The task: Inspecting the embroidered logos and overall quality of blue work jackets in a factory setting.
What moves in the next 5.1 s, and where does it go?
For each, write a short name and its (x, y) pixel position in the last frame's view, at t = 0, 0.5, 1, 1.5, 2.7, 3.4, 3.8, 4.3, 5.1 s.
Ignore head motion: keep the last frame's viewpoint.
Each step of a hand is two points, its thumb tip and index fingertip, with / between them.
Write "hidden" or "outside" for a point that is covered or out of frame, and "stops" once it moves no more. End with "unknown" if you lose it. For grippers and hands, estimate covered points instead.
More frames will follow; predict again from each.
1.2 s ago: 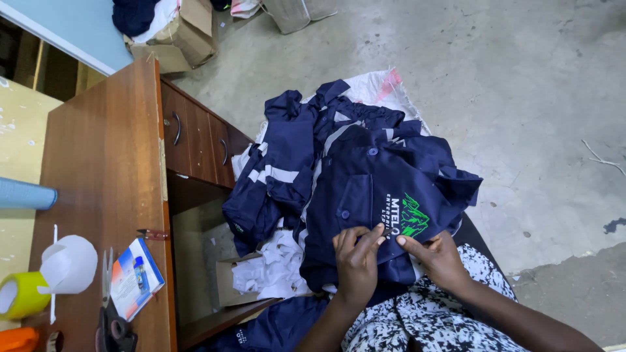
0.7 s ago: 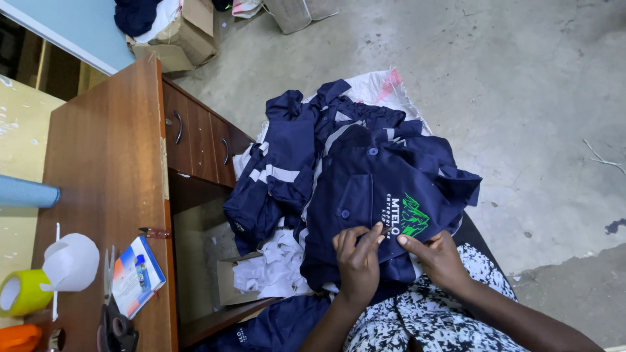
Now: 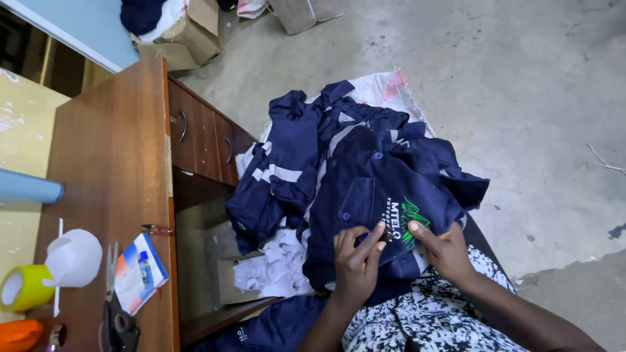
small blue lighter: (363, 238) (364, 233) (365, 235) (373, 235) (382, 248) hidden hidden hidden hidden
left hand: (381, 242)/(381, 222) (382, 238)/(385, 220) (383, 232)/(387, 219) (385, 231)/(393, 220) (392, 237)/(376, 208) (396, 250)/(388, 226) (396, 250)/(389, 224) (396, 251)/(391, 224) (396, 245)/(393, 224)
right hand: (410, 221)/(417, 218) (409, 222)/(424, 241) (410, 222)/(408, 222) (415, 220)/(412, 203) (413, 226)/(408, 204) (415, 225)/(414, 229) (414, 226)/(407, 222) (415, 226)/(408, 221) (416, 226)/(413, 227)

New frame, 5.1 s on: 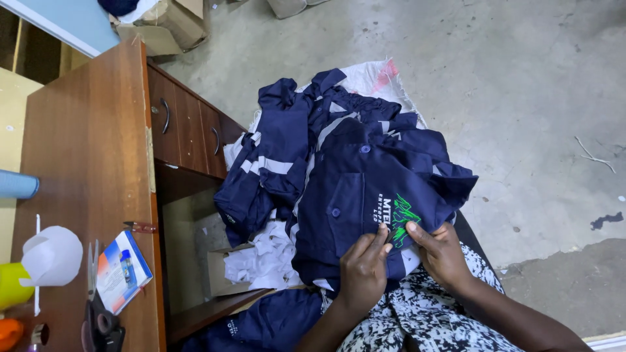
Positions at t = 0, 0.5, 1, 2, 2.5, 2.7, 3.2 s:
right hand: (407, 225)/(403, 226) (404, 228)/(404, 233) (409, 228)/(402, 222) (406, 225)/(417, 239) (410, 225)/(401, 214) (407, 226)/(403, 225) (408, 227)/(402, 219)

